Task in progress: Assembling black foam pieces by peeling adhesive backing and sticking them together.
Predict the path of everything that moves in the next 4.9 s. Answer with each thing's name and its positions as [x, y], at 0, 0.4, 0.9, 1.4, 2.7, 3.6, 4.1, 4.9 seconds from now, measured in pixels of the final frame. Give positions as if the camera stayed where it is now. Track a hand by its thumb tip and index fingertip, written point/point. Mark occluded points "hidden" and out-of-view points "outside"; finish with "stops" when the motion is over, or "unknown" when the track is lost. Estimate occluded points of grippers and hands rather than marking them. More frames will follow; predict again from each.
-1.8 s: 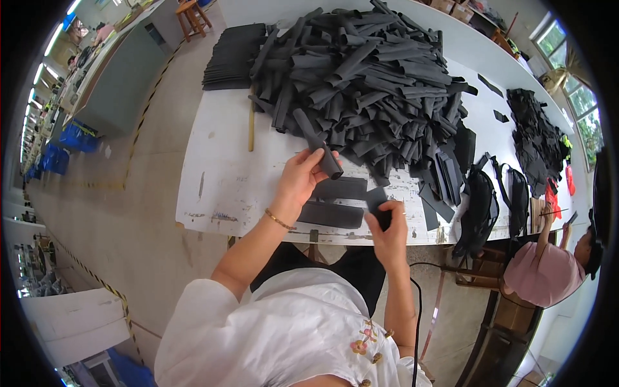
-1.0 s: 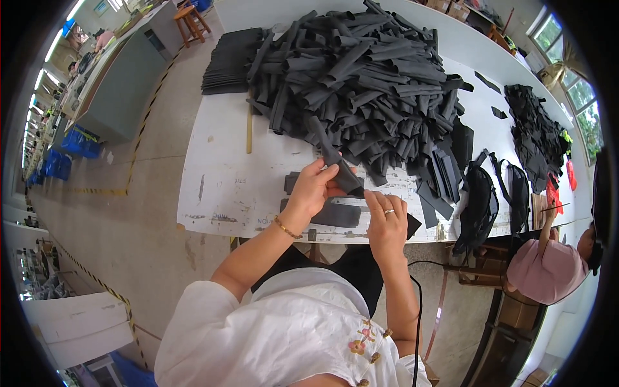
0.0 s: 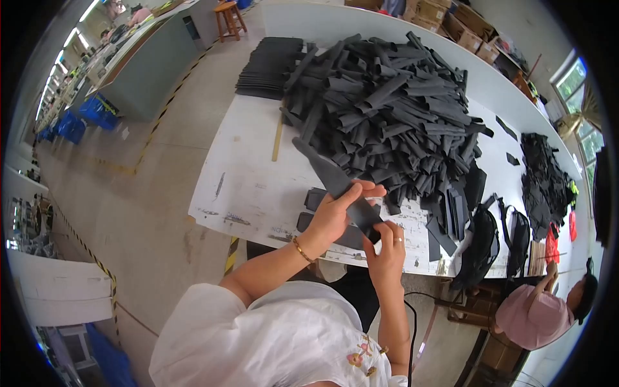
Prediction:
dark gray fabric sleeve: [336, 181] [335, 180] [338, 184] [340, 188] [345, 193] [351, 207] [340, 214] [342, 209]
left hand: [363, 189]/[374, 191] [369, 200]/[381, 201] [366, 194]/[379, 195] [368, 197]/[385, 198] [363, 191]/[380, 193] [327, 182]/[336, 179] [311, 208]/[310, 201] [297, 112]/[297, 117]
right hand: [367, 235]/[375, 225] [368, 232]/[372, 227] [371, 231]/[373, 228] [371, 228]/[375, 223] [377, 224]/[377, 223] [389, 225]/[390, 227] [375, 220]/[377, 222] [444, 242]/[445, 241]

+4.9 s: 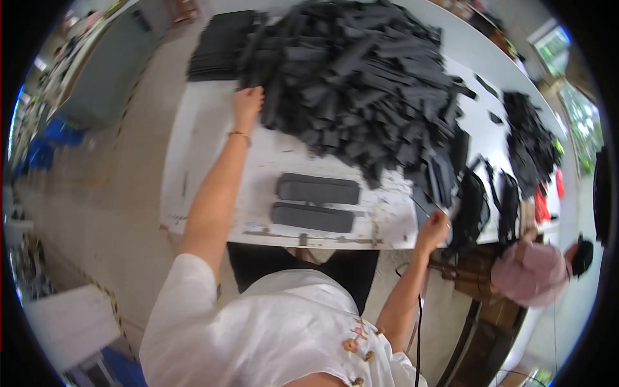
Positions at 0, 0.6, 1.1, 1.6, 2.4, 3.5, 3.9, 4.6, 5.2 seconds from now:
dark gray fabric sleeve: [272, 103] [280, 103] [294, 141] [330, 160] [331, 158] [315, 169] [314, 169] [330, 176] [330, 169]
black foam insert strip: [424, 202] [423, 198] [396, 194] [368, 209] [367, 208] [354, 206] [355, 210] hidden hidden
left hand: [263, 88]/[263, 93] [280, 98]/[279, 101] [289, 134]/[294, 136] [327, 145]/[330, 147] [351, 168]/[352, 160] [347, 173]/[361, 178] [344, 173]/[358, 172] [353, 175]/[370, 175] [354, 169]/[371, 170]
right hand: [435, 214]/[436, 213] [421, 209]/[423, 206] [397, 198]/[405, 196] [358, 213]/[372, 193] [349, 204]/[370, 185] [353, 213]/[357, 208] [352, 218]/[356, 216] [361, 214]/[368, 215] [362, 208]/[367, 208]

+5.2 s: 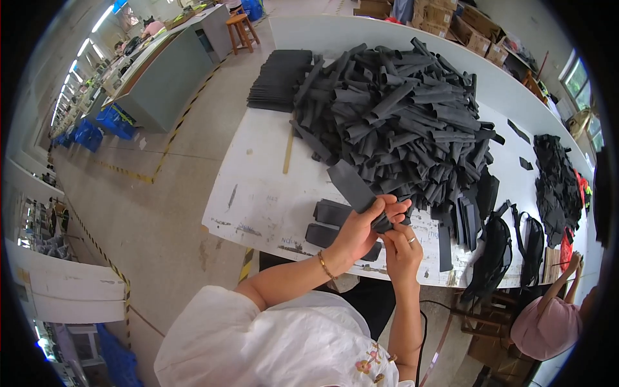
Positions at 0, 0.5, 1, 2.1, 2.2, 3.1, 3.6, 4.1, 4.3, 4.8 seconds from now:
dark gray fabric sleeve: [357, 193] [347, 187] [357, 226] [351, 219] stops
dark gray fabric sleeve: [311, 140] [311, 140] [311, 140] [303, 140] [303, 148] [329, 171] [330, 161] [343, 178] [345, 180] [353, 190]
black foam insert strip: hidden [396, 228] [396, 228] [397, 228] [396, 229] [398, 245] [384, 243] [381, 236] [384, 236] [394, 238]
left hand: [378, 197]/[393, 199] [352, 174]/[370, 171] [333, 205]/[335, 195] [305, 145]/[307, 146] [303, 155]/[308, 153] [336, 175]/[337, 163] [340, 175]/[333, 155] [353, 180]/[353, 179] [355, 182]/[357, 182] [358, 189]/[363, 190]
right hand: [383, 234]/[387, 233] [408, 229]/[413, 220] [391, 238]/[390, 238] [399, 242]/[409, 234] [397, 241]/[405, 235] [388, 253]/[400, 252] [375, 253]/[386, 246] [367, 237]/[375, 219] [370, 233]/[376, 218] [377, 231]/[381, 217]

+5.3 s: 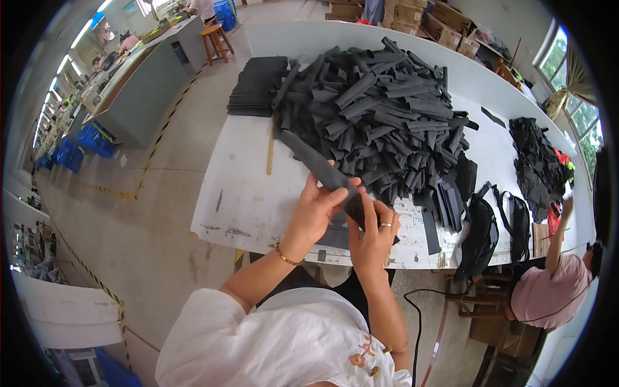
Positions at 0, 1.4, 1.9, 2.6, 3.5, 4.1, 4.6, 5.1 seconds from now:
dark gray fabric sleeve: [319, 166] [324, 186] [316, 179] [322, 193] [319, 190] [337, 210] [351, 201] [347, 197]
left hand: [345, 189]/[336, 164] [340, 189]/[353, 191] [345, 200]/[356, 202] [346, 204]/[361, 207] [332, 187]/[352, 185] [295, 179]/[307, 178] [311, 191]/[320, 193] [343, 210]/[347, 212]
right hand: [356, 218]/[364, 197] [356, 234]/[359, 232] [347, 230]/[351, 227] [353, 237]/[357, 235] [366, 222]/[365, 223] [364, 219]/[368, 218] [380, 235]/[375, 226] [371, 229]/[368, 223]

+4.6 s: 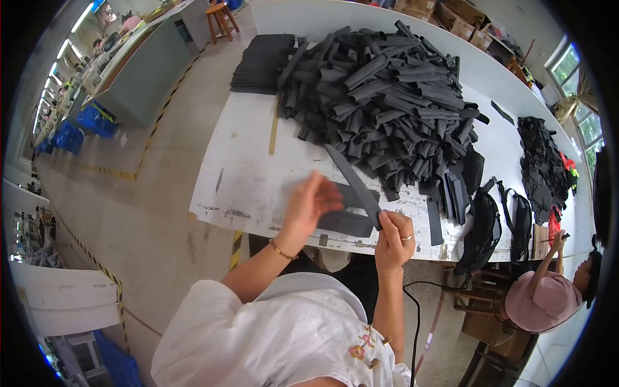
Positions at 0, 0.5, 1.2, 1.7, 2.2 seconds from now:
dark gray fabric sleeve: [355, 185] [351, 181] [334, 194] [346, 202] [349, 197]
left hand: [315, 173]/[325, 176] [347, 195]/[351, 197] [314, 171]/[315, 171] [311, 194]/[308, 185] [279, 129]/[277, 126]
right hand: [384, 223]/[381, 213] [375, 216]/[372, 209] [369, 221]/[369, 216] [382, 208]/[387, 201] [426, 216]/[435, 210]

